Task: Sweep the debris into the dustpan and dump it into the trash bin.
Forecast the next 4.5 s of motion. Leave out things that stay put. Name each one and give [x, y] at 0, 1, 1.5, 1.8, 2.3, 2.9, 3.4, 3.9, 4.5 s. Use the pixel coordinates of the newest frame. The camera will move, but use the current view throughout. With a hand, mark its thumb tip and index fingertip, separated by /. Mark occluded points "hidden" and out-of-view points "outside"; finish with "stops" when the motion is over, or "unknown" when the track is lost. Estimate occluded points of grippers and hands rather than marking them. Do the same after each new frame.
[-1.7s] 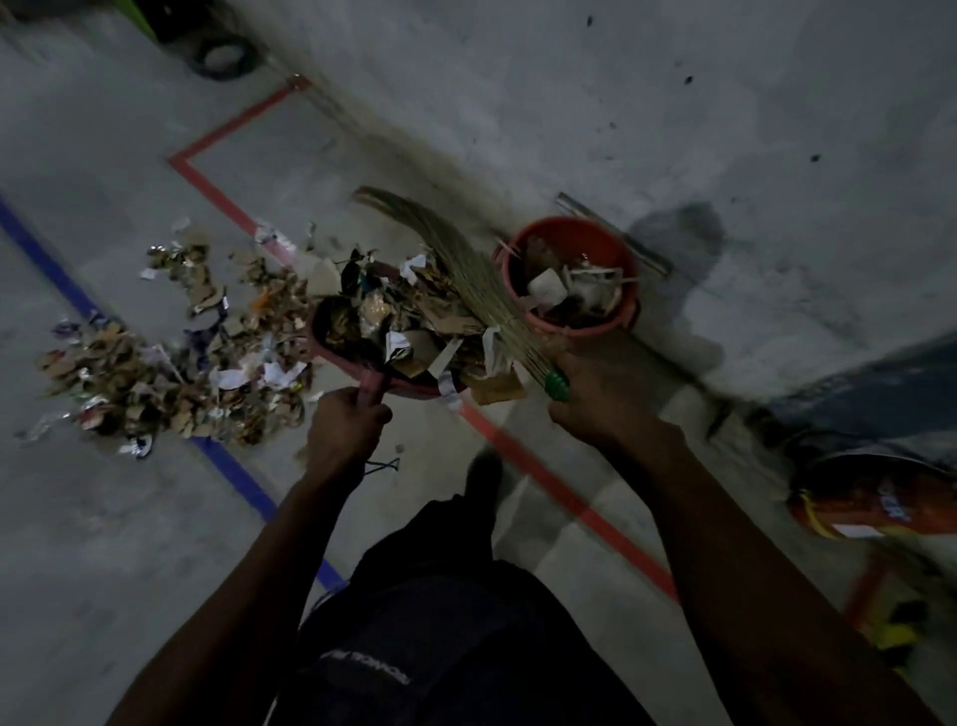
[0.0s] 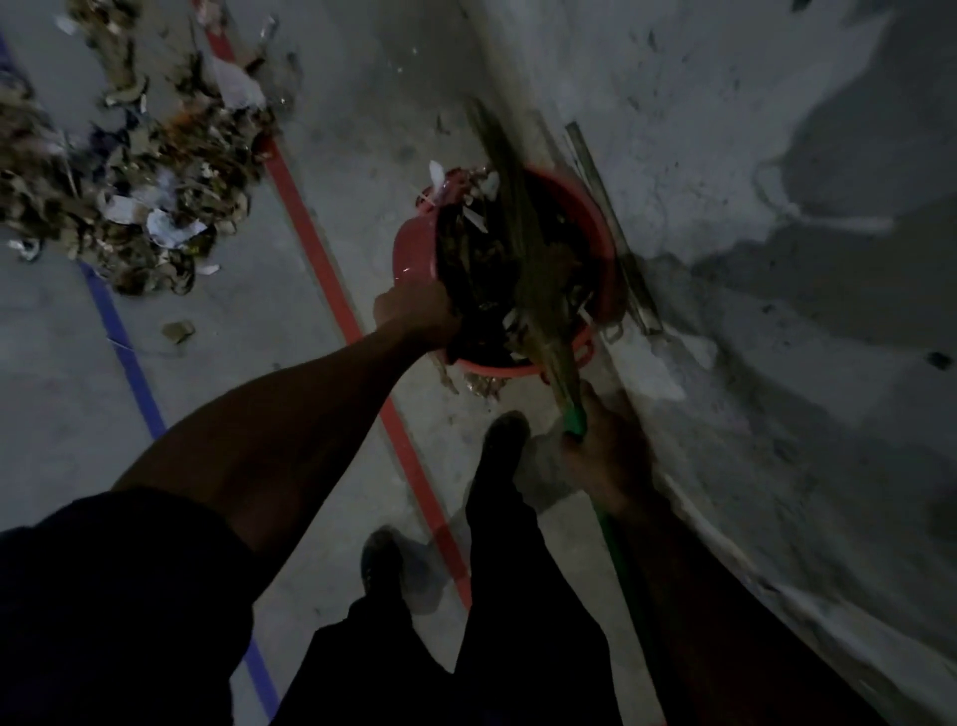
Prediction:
red plastic dustpan: [426, 269] [417, 281] [241, 516] [166, 641] [158, 659] [273, 653] [352, 656] [351, 668] [254, 672]
straw broom with green handle: [565, 389] [549, 388] [499, 572] outside outside [544, 631] [586, 587] [598, 609] [499, 614]
small batch of cardboard and paper scraps: [493, 269] [512, 266] stops
left hand: [452, 341]/[444, 327] [455, 312]/[444, 315] [254, 545]/[245, 559] [154, 686]/[164, 707] outside outside outside outside outside
right hand: [564, 430]/[574, 392] [548, 422]/[559, 384] [478, 600]/[498, 544] outside/[424, 698] outside/[397, 714] [532, 650]/[532, 614] [577, 608]/[570, 567] [592, 636]/[580, 595] [496, 643]/[478, 590]

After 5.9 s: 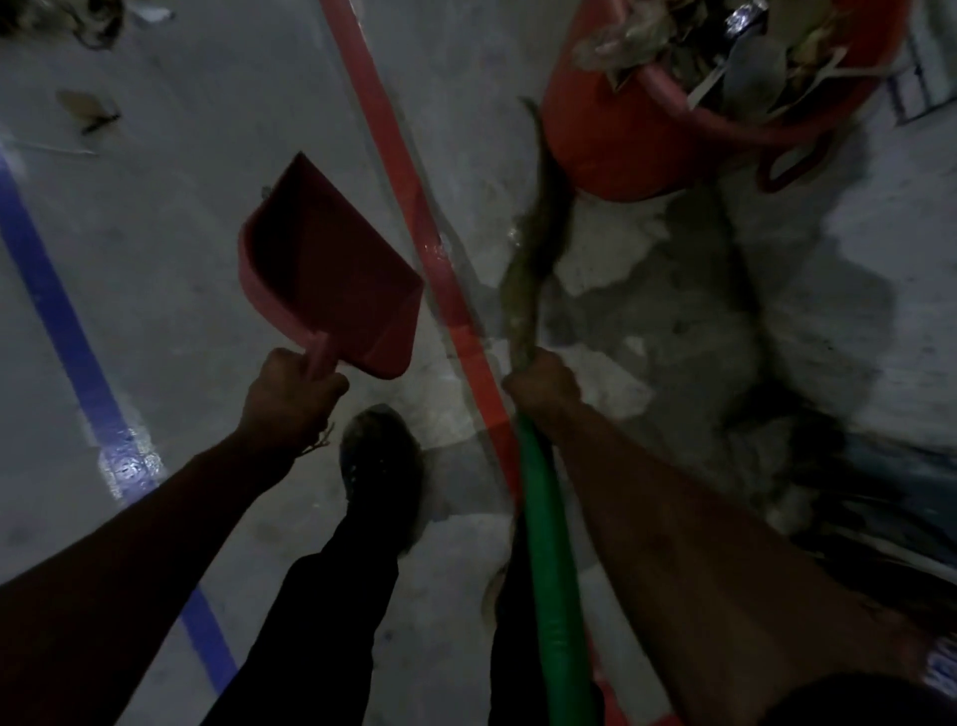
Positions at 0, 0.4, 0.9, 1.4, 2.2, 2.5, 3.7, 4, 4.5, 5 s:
red plastic dustpan: [329, 272] [252, 274] [100, 284] [34, 114] outside outside outside outside outside outside
straw broom with green handle: [531, 419] [524, 335] [317, 328] [292, 82] outside outside outside [1, 161] outside outside
large pile of cardboard and paper scraps: [60, 18] [60, 18] [60, 18] [60, 18] [60, 18] [60, 18] [60, 18] [60, 18] [60, 18] outside
crumpled clear wrapper: [522, 232] [345, 164] [298, 157] [198, 140] [198, 140] [198, 140] [198, 140] [198, 140] outside outside
left hand: [339, 383]/[329, 398] [276, 391]/[273, 411] [148, 370]/[148, 378] [79, 223]/[84, 230] outside outside outside outside outside outside
right hand: [502, 373]/[520, 366] [496, 313]/[502, 295] [274, 304]/[295, 301] [253, 67]/[269, 61] outside outside outside outside/[9, 161] outside outside

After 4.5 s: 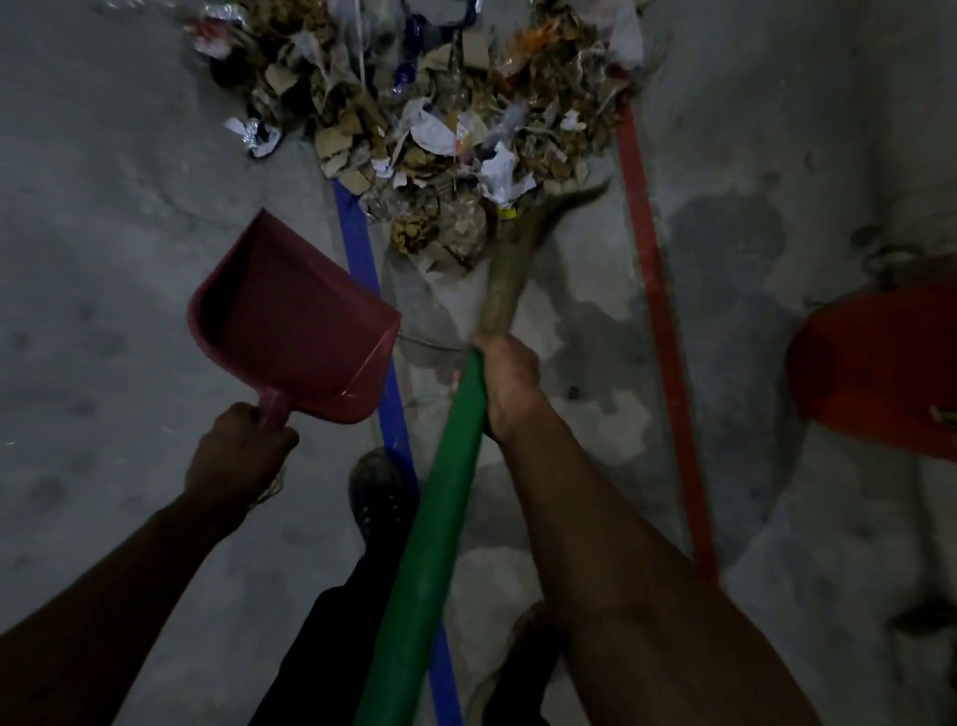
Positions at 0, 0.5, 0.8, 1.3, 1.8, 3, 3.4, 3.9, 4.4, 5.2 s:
red plastic dustpan: [295, 322] [261, 304] [253, 301] [245, 281] [317, 402] [378, 554] [340, 479] [291, 296] [251, 181] hidden
straw broom with green handle: [473, 382] [431, 363] [445, 298] [498, 285] [675, 374] [570, 357] [542, 394] [505, 185] [578, 82] outside
large pile of cardboard and paper scraps: [441, 112] [438, 113] [440, 99] [426, 63] [455, 83] [455, 83] [455, 83] [448, 53] [450, 9] [460, 40]
crumpled clear wrapper: [464, 228] [462, 217] [435, 143] [440, 161] [440, 161] [440, 161] [440, 161] hidden hidden hidden
left hand: [289, 434]/[275, 443] [268, 410]/[256, 422] [263, 402]/[251, 412] [261, 395]/[247, 409] [360, 486]/[371, 517] [432, 610]/[441, 627] [397, 547]/[406, 565] [351, 370]/[359, 378] [324, 279]/[332, 287] unknown
right hand: [464, 342]/[465, 346] [412, 327]/[427, 333] [406, 250]/[423, 249] [467, 267]/[475, 263] [650, 391]/[647, 374] [561, 377]/[566, 356] [529, 407]/[536, 395] [481, 179]/[498, 192] [568, 68]/[576, 93] [457, 16]/[488, 39]

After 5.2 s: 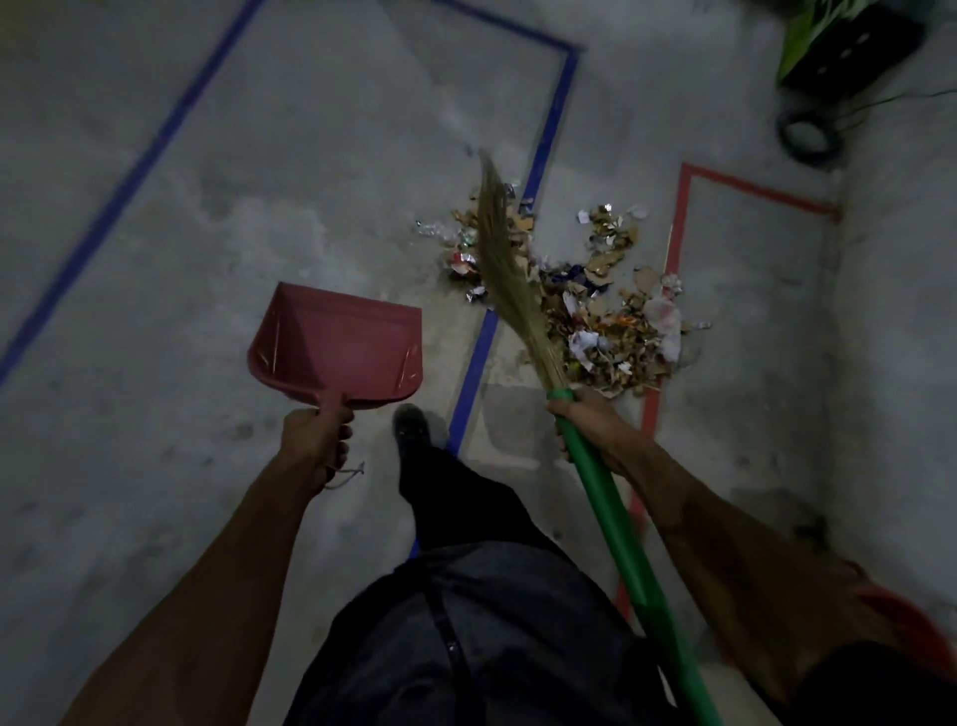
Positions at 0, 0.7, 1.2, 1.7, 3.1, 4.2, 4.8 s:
red plastic dustpan: [338, 347] [223, 89] outside outside [462, 88] [432, 99] [406, 125]
straw broom with green handle: [561, 397] [426, 204] [387, 114] [423, 82] [477, 204] [462, 215] [454, 254]
left hand: [350, 413]/[347, 422] [220, 160]/[213, 170] [228, 15]/[228, 12] outside [425, 88]/[423, 89] [396, 111]/[392, 112] [377, 135]/[371, 136]
right hand: [549, 406]/[553, 407] [411, 205]/[417, 218] [368, 109]/[383, 130] [404, 70]/[420, 97] [476, 195]/[471, 209] [459, 206]/[458, 215] [447, 248]/[447, 261]

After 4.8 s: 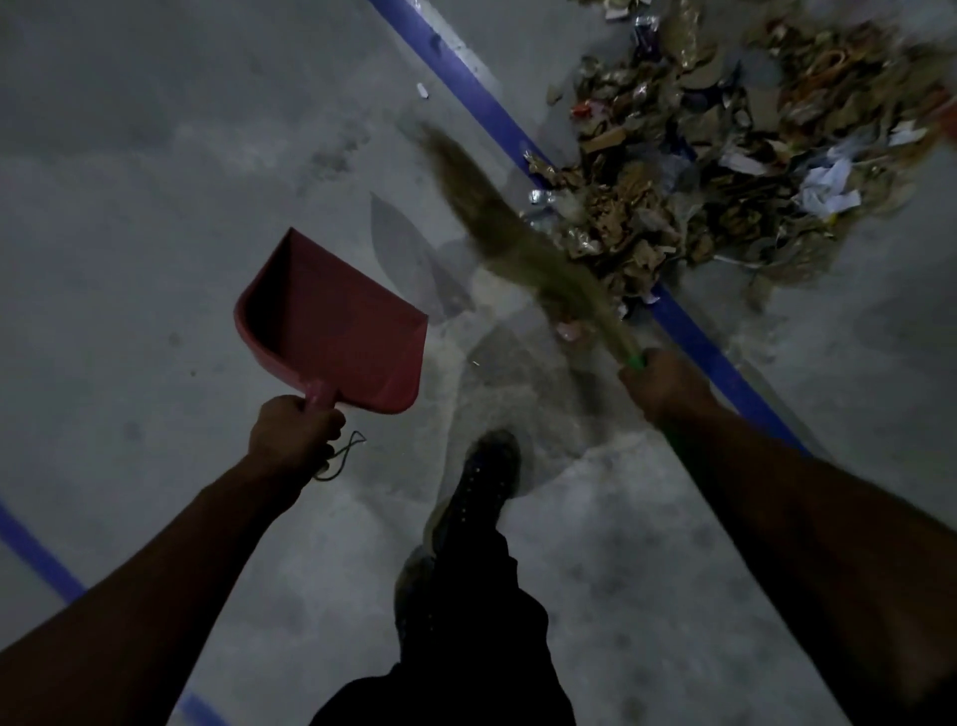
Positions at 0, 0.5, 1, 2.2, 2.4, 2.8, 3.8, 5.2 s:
red plastic dustpan: [332, 326] [377, 312] [414, 314] outside outside hidden hidden outside
straw broom with green handle: [632, 359] [624, 438] [735, 299] outside outside hidden hidden outside
large pile of cardboard and paper scraps: [710, 165] [725, 143] [738, 136] [752, 114] stops
left hand: [339, 409]/[336, 425] [380, 403]/[375, 420] [414, 406]/[410, 416] outside outside unknown
right hand: [619, 368]/[634, 376] [611, 444]/[624, 447] [718, 305]/[736, 319] outside outside unknown

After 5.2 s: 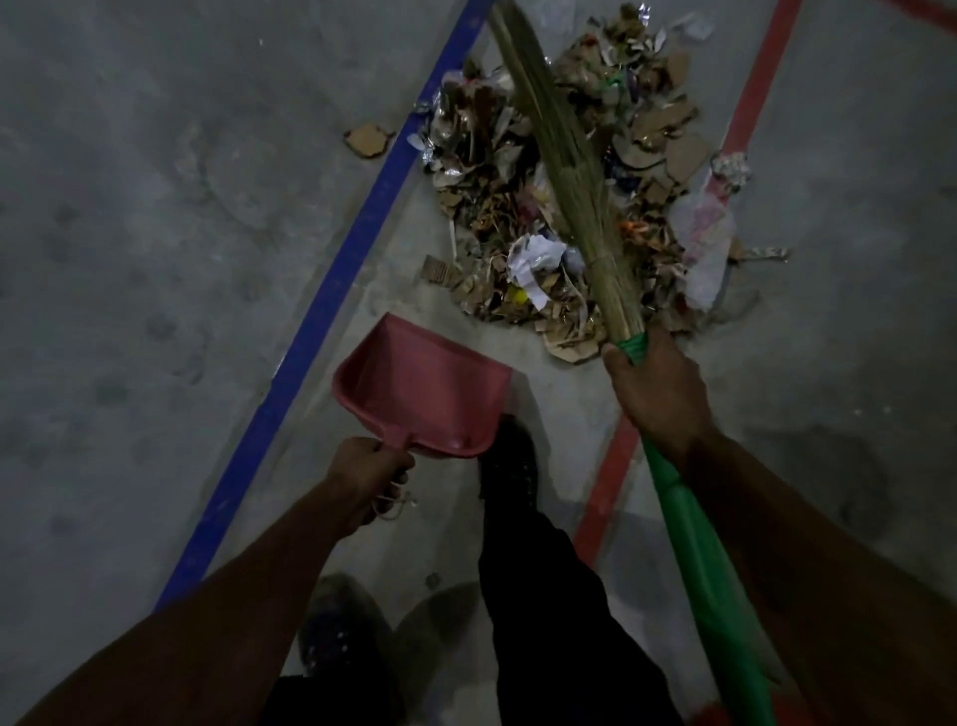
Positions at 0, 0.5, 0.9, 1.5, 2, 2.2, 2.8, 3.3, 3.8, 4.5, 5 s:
red plastic dustpan: [423, 388] [463, 299] [480, 252] [473, 251] [458, 263] [451, 264] [437, 264] [435, 252] [448, 254] [455, 242] outside
straw broom with green handle: [632, 346] [657, 203] [642, 129] [652, 153] [615, 240] [620, 206] [618, 254] [587, 261] [593, 279] [573, 309] [863, 199]
large pile of cardboard and paper scraps: [568, 195] [564, 206] [555, 216] [562, 218] [560, 219] [561, 217] [557, 222] [555, 217] [558, 224] [595, 224] [595, 224]
left hand: [408, 462]/[402, 476] [462, 356]/[453, 364] [483, 308]/[481, 313] [458, 289]/[441, 299] [429, 297]/[418, 300] [422, 298]/[410, 292] [405, 290]/[392, 272] [393, 271]/[382, 256] [410, 285]/[390, 268] [416, 272]/[390, 271] [448, 68]/[379, 79]
right hand: [607, 345]/[630, 345] [636, 197]/[658, 199] [624, 133]/[642, 131] [640, 163]/[658, 155] [609, 250]/[625, 236] [610, 220]/[628, 205] [614, 279]/[632, 253] [584, 279]/[600, 266] [584, 292]/[600, 285] [559, 321]/[587, 285] [852, 217]/[884, 149]

